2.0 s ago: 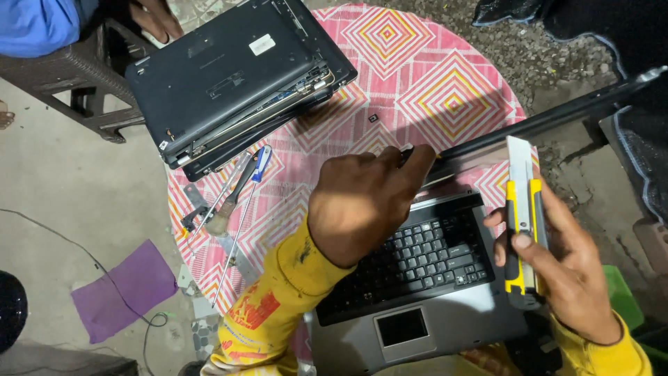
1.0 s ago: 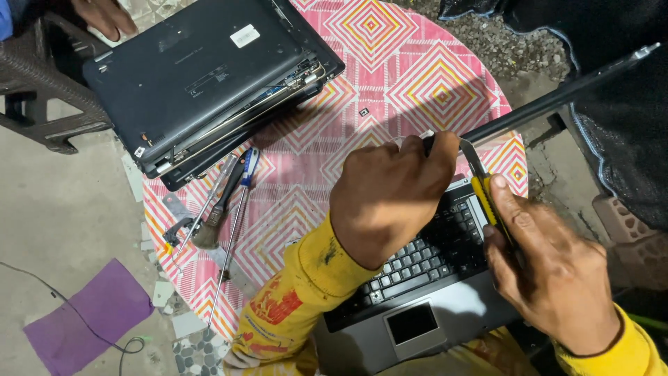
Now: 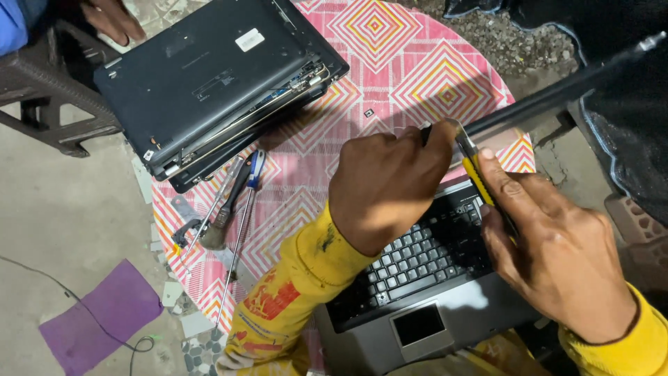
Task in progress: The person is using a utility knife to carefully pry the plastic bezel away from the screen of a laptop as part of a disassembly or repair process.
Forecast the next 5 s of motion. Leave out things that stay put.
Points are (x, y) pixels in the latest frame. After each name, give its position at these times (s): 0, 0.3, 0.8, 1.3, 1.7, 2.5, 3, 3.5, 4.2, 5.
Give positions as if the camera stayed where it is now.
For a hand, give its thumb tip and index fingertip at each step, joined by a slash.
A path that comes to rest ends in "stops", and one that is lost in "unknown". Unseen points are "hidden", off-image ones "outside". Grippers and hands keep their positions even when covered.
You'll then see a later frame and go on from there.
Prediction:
yellow and black utility knife: (486, 188) (562, 168) (552, 121) (549, 121) (556, 122) (548, 122) (501, 216) (497, 219) (496, 218) (498, 151)
black laptop screen assembly: (503, 120) (505, 125) (518, 138) (501, 139) (494, 143) (504, 145) (553, 140) (572, 143) (587, 132) (560, 108)
small yellowish wire piece: hidden hidden hidden (476, 164) (445, 209) (422, 243) stops
left hand: (439, 137)/(445, 130) (463, 150)/(442, 134) (455, 144)/(449, 149) (486, 187)/(476, 184) (416, 247)/(422, 235) (441, 175)/(418, 164) (447, 180)/(451, 146) (450, 192)/(505, 134) (491, 143)/(469, 160) (473, 121)/(458, 141)
right hand: (491, 215)/(485, 146) (536, 193)/(563, 138) (513, 131)/(542, 111) (514, 130)/(542, 108) (514, 127)/(544, 102) (517, 129)/(551, 117) (497, 234)/(506, 181) (497, 232)/(490, 190) (499, 232)/(492, 190) (502, 151)/(505, 128)

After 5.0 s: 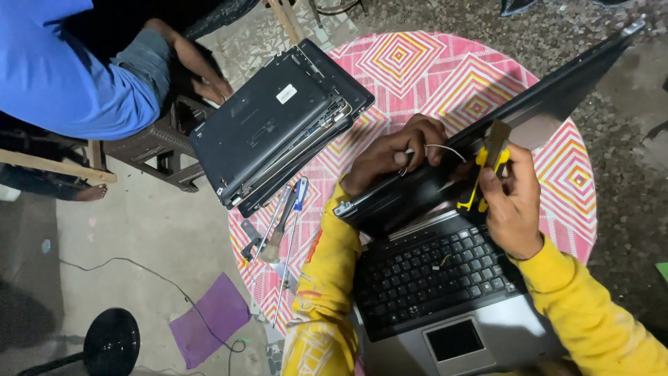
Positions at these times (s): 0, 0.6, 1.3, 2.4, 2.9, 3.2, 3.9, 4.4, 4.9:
yellow and black utility knife: (487, 169) (486, 190) (464, 218) (454, 216) (452, 219) (448, 214) (445, 217) (453, 226) (455, 227)
black laptop screen assembly: (485, 136) (499, 122) (503, 125) stops
left hand: (407, 157)/(410, 171) (418, 166)/(417, 173) (423, 162)/(420, 173) (436, 164)/(434, 182) (433, 164)/(430, 182) (432, 162)/(429, 182) (432, 163)/(428, 182) (435, 168)/(431, 186) (432, 163)/(428, 184)
right hand: (489, 169)/(493, 147) (482, 196)/(488, 159) (470, 229)/(449, 196) (457, 226)/(436, 202) (454, 226)/(438, 205) (452, 224)/(436, 201) (451, 228)/(437, 202) (453, 232)/(439, 207) (456, 231)/(440, 206)

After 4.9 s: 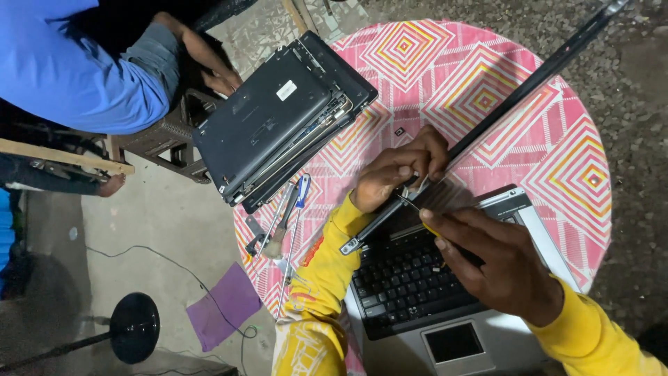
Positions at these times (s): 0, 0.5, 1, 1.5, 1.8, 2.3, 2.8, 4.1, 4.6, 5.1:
yellow and black utility knife: (438, 231) (429, 223) (433, 224) (428, 221) (430, 221) (432, 223) (465, 225) (507, 140) (539, 189) (493, 269)
black laptop screen assembly: (482, 132) (478, 132) (470, 127) (470, 126) (473, 124) (471, 124) (474, 121) (485, 148) (443, 135) (372, 177)
left hand: (411, 168)/(411, 187) (410, 167)/(410, 185) (403, 163)/(406, 182) (403, 162)/(404, 182) (404, 164)/(405, 182) (403, 161)/(402, 178) (403, 160)/(404, 181) (457, 188)/(422, 176) (419, 146)/(404, 145) (340, 171)/(326, 180)
right hand: (440, 235)/(423, 210) (435, 231)/(416, 205) (437, 230)/(418, 205) (433, 229)/(412, 202) (432, 228)/(410, 201) (436, 230)/(414, 202) (465, 245)/(463, 198) (482, 144)/(489, 106) (511, 182)/(523, 168) (460, 300)/(464, 257)

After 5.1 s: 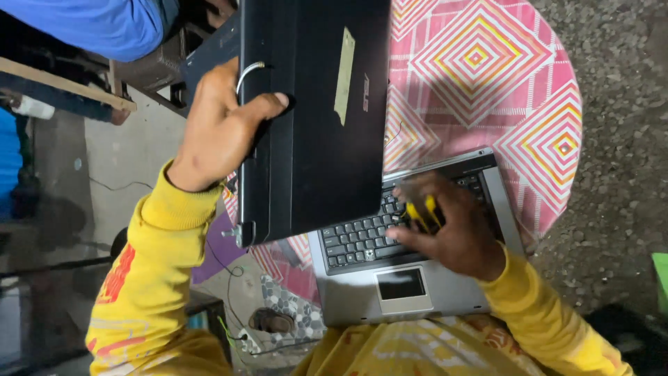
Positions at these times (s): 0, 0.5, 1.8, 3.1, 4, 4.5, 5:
yellow and black utility knife: (423, 213) (421, 322) (500, 268) (421, 224) (423, 213) (433, 209) (477, 202)
black laptop screen assembly: (315, 110) (299, 235) (376, 264) (351, 257) (350, 250) (353, 252) (345, 246)
left hand: (283, 99)/(269, 107) (265, 251)/(261, 216) (381, 187)/(383, 194) (382, 193)/(372, 196) (387, 193)/(378, 194) (389, 193)/(383, 192) (375, 188)/(379, 190)
right hand: (389, 238)/(399, 200) (422, 304)/(401, 287) (474, 289)/(473, 265) (423, 242)/(429, 201) (428, 232)/(434, 201) (433, 246)/(442, 207) (500, 228)/(504, 187)

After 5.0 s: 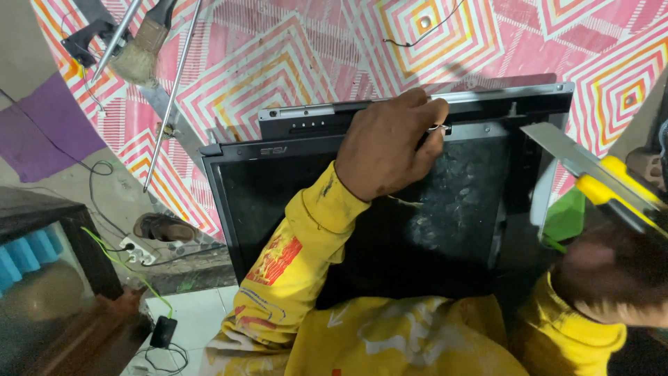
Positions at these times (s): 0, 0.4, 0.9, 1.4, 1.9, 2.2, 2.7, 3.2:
yellow and black utility knife: (614, 190) (545, 197) (509, 203) (495, 200) (497, 204) (492, 205) (499, 205) (631, 122)
left hand: (445, 131)/(433, 127) (444, 141)/(432, 127) (438, 136)/(436, 122) (434, 135)/(432, 120) (434, 136)/(430, 115) (435, 132)/(428, 115) (435, 120)/(428, 115) (455, 116)/(452, 117)
right hand: outside (534, 189)/(595, 194) (490, 200)/(521, 206) (480, 201)/(510, 208) (483, 214)/(514, 216) (479, 215)/(502, 220) (492, 220)/(550, 249) (665, 164)/outside

